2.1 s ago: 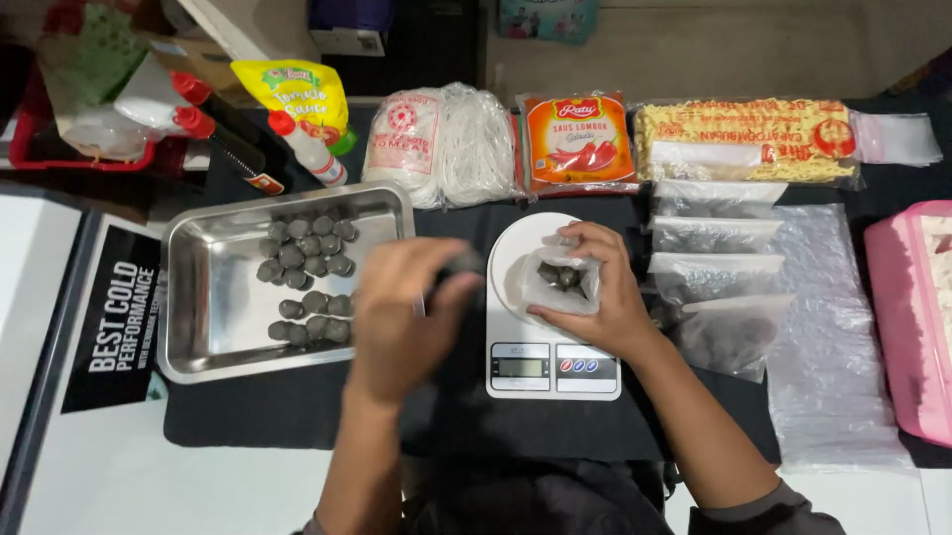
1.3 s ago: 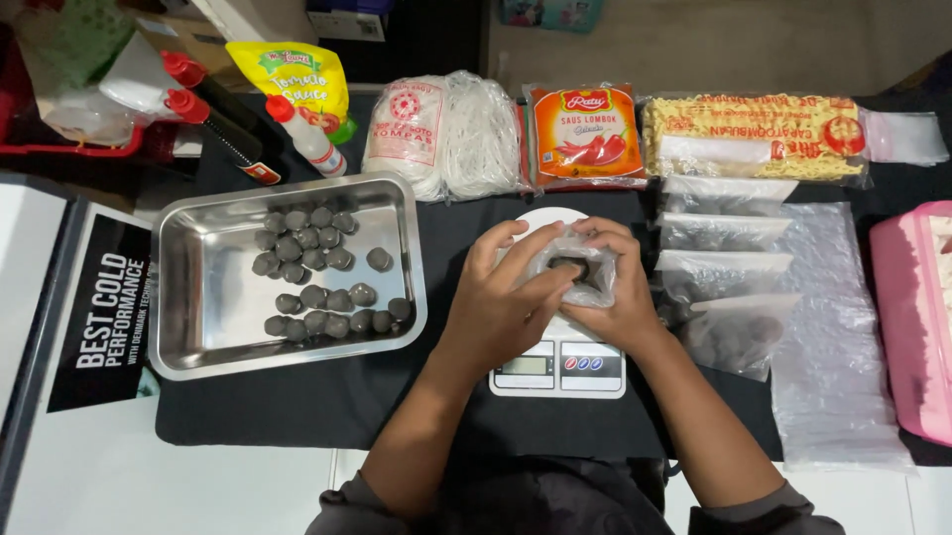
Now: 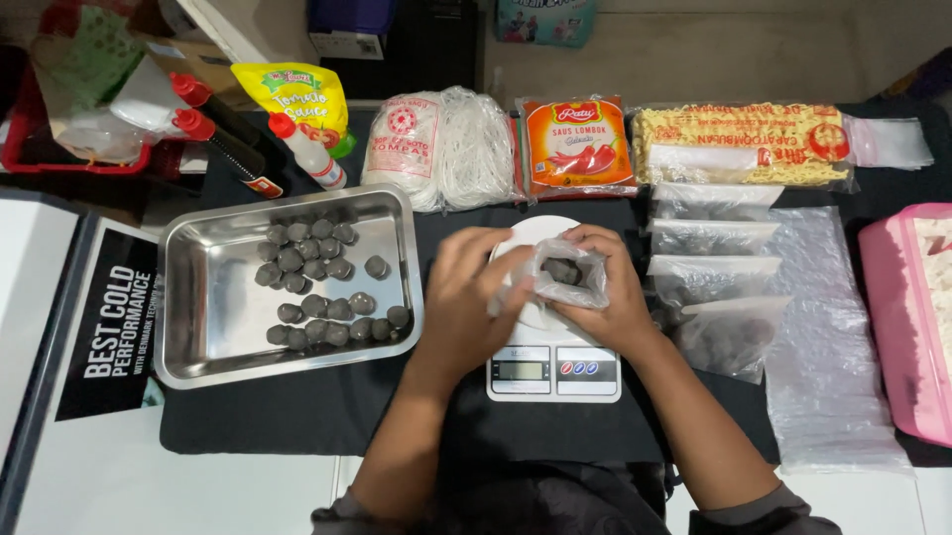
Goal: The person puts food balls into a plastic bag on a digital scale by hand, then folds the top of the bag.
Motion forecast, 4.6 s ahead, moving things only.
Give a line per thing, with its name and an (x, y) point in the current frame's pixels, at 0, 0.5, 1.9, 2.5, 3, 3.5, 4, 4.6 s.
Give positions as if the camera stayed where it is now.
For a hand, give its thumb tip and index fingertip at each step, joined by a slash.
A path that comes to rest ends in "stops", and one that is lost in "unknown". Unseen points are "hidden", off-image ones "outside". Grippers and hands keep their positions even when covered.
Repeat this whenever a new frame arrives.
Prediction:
clear plastic bag of food balls: (564, 275) (567, 275) (562, 281) (563, 278) (570, 279) (586, 284) (583, 296) (588, 297)
pile of dark food balls: (323, 284) (323, 280) (367, 276) stops
left hand: (529, 277)/(532, 250) (327, 295)/(277, 273) (363, 254)/(349, 238) (348, 281)/(340, 242) (532, 317)/(536, 265) (589, 321)/(542, 207) (553, 329)/(549, 233) (577, 332)/(558, 238)
right hand: (543, 295)/(578, 252) (542, 295)/(578, 251) (537, 299)/(572, 259) (539, 299)/(575, 259) (545, 294)/(588, 257) (540, 329)/(606, 266) (542, 321)/(612, 287) (547, 317)/(627, 287)

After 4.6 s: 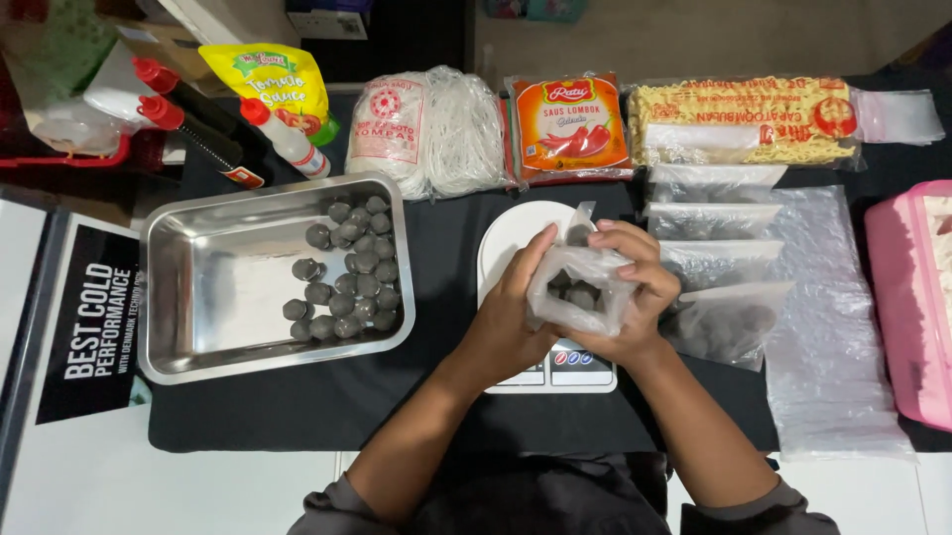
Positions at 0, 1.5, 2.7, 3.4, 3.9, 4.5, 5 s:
clear plastic bag of food balls: (580, 287) (579, 269) (562, 268) (565, 262) (563, 262) stops
left hand: (570, 324)/(548, 225) (566, 301)/(552, 227) (539, 302)/(541, 222) (360, 249)/(353, 222) (370, 248)/(362, 239) (377, 253)/(371, 245) (376, 252)/(373, 245)
right hand: (537, 309)/(620, 277) (548, 297)/(617, 236) (533, 292)/(575, 239) (539, 282)/(576, 240) (537, 282)/(576, 238) (537, 283)/(574, 240) (532, 282)/(559, 236)

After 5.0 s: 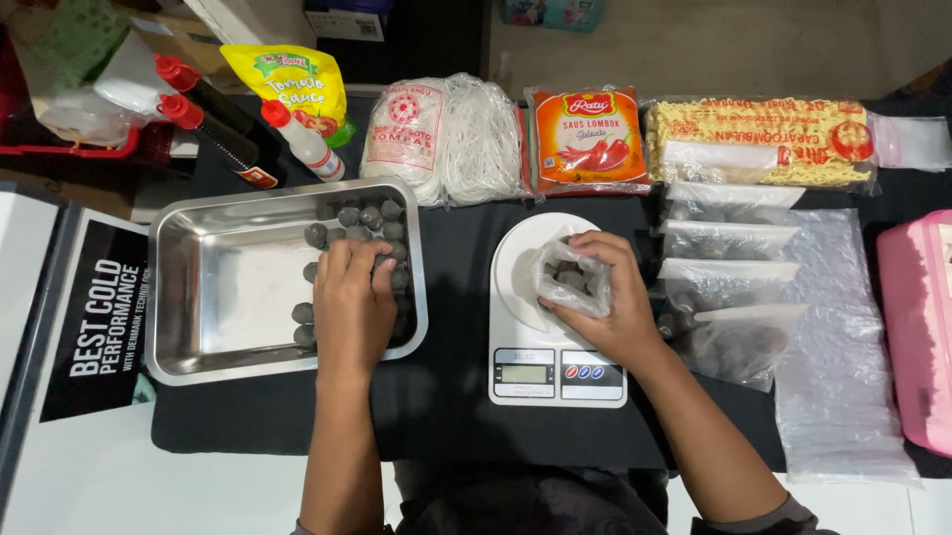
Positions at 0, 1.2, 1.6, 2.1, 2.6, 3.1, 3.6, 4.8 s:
left hand: (390, 260)/(387, 253) (595, 307)/(625, 301) (591, 289)/(596, 288) (596, 291)/(595, 281) (592, 293)/(597, 275) (594, 294)/(602, 282) (591, 299)/(603, 280) (560, 310)/(587, 283)
right hand: (546, 297)/(577, 252) (554, 299)/(582, 263) (552, 299)/(585, 265) (552, 297)/(583, 261) (556, 295)/(578, 262) (560, 293)/(580, 260) (561, 295)/(579, 258) (553, 306)/(598, 262)

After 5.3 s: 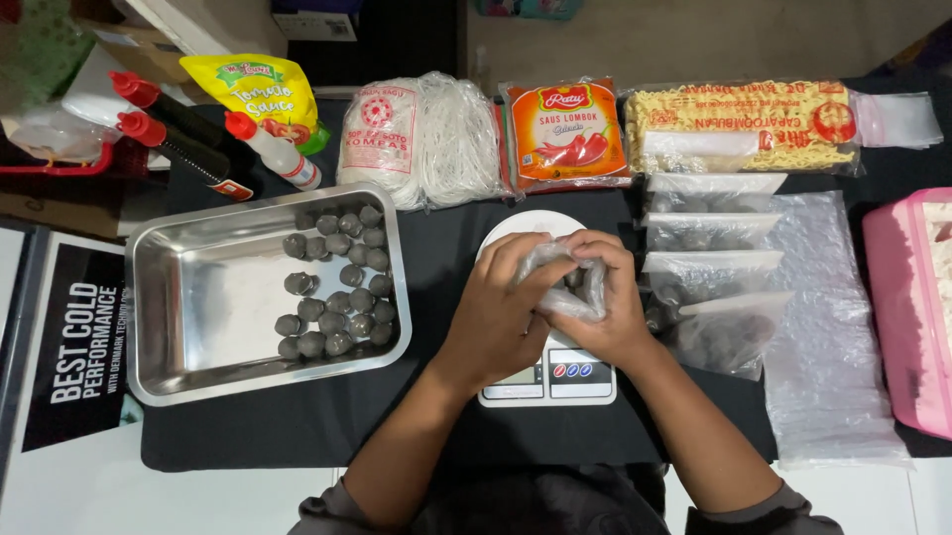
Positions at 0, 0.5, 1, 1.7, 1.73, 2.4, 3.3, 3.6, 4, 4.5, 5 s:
left hand: (532, 309)/(574, 260) (538, 304)/(571, 264) (537, 304)/(571, 260) (539, 302)/(571, 263) (539, 303)/(571, 263) (539, 304)/(571, 265) (542, 302)/(571, 267) (542, 301)/(570, 268) (542, 303)/(572, 259) (560, 316)/(559, 238) (568, 311)/(541, 230)
right hand: (537, 304)/(580, 256) (537, 301)/(570, 258) (540, 297)/(569, 256) (541, 297)/(564, 256) (540, 297)/(564, 256) (543, 295)/(562, 258) (542, 295)/(559, 261) (542, 294)/(559, 260) (540, 295)/(564, 256) (536, 309)/(602, 268) (530, 317)/(597, 268)

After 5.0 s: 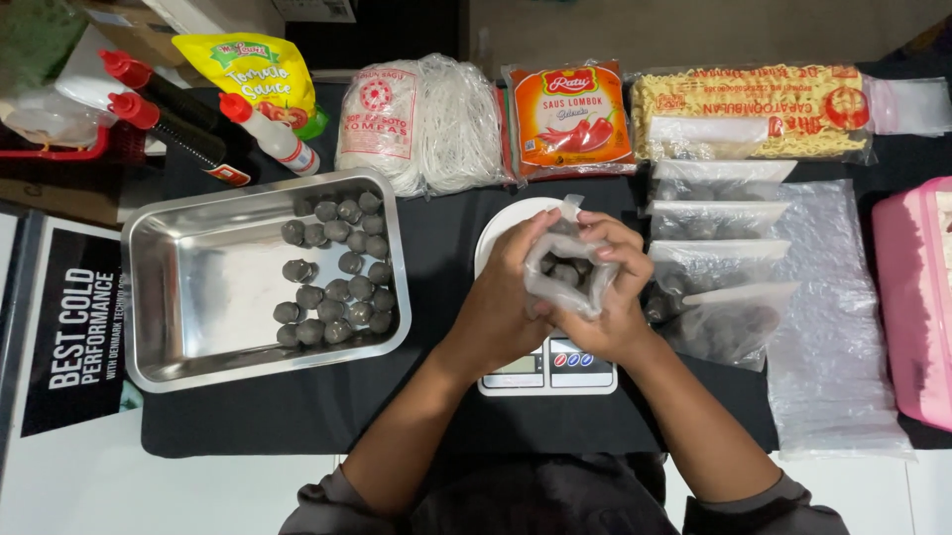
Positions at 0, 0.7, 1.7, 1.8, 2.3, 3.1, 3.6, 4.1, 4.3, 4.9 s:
clear plastic bag of food balls: (568, 270) (564, 269) (553, 253) (556, 248) (561, 248) (558, 223) (567, 250) (560, 257) stops
dark food ball: hidden hidden hidden hidden hidden hidden hidden (365, 229) (459, 248) (556, 253)
left hand: (570, 300)/(544, 217) (557, 312)/(567, 250) (543, 268)/(503, 154) (548, 268)/(508, 148) (531, 277)/(483, 157) (524, 227)/(512, 202) (513, 298)/(529, 256) (378, 233)/(358, 231) (476, 256)/(467, 239) (534, 248)/(542, 221)
right hand: (531, 306)/(600, 256) (534, 310)/(585, 223) (557, 292)/(582, 201) (555, 280)/(565, 231) (569, 259)/(574, 199) (578, 266)/(591, 169) (528, 271)/(584, 191) (517, 289)/(579, 234) (515, 289)/(581, 238) (530, 288)/(588, 258)

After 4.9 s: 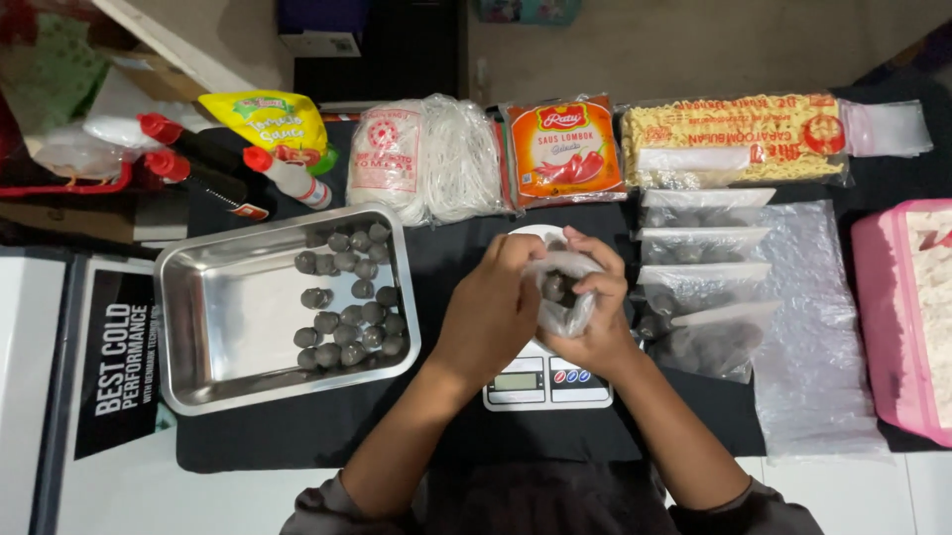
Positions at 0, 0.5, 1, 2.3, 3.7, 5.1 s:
left hand: (533, 279)/(540, 254) (535, 293)/(567, 262) (549, 290)/(549, 252) (355, 248)/(353, 232) (564, 315)/(535, 254) (387, 251)/(365, 233)
right hand: (531, 314)/(582, 288) (531, 317)/(564, 246) (542, 285)/(589, 249) (568, 335)/(554, 280) (592, 277)/(606, 250) (517, 320)/(573, 271)

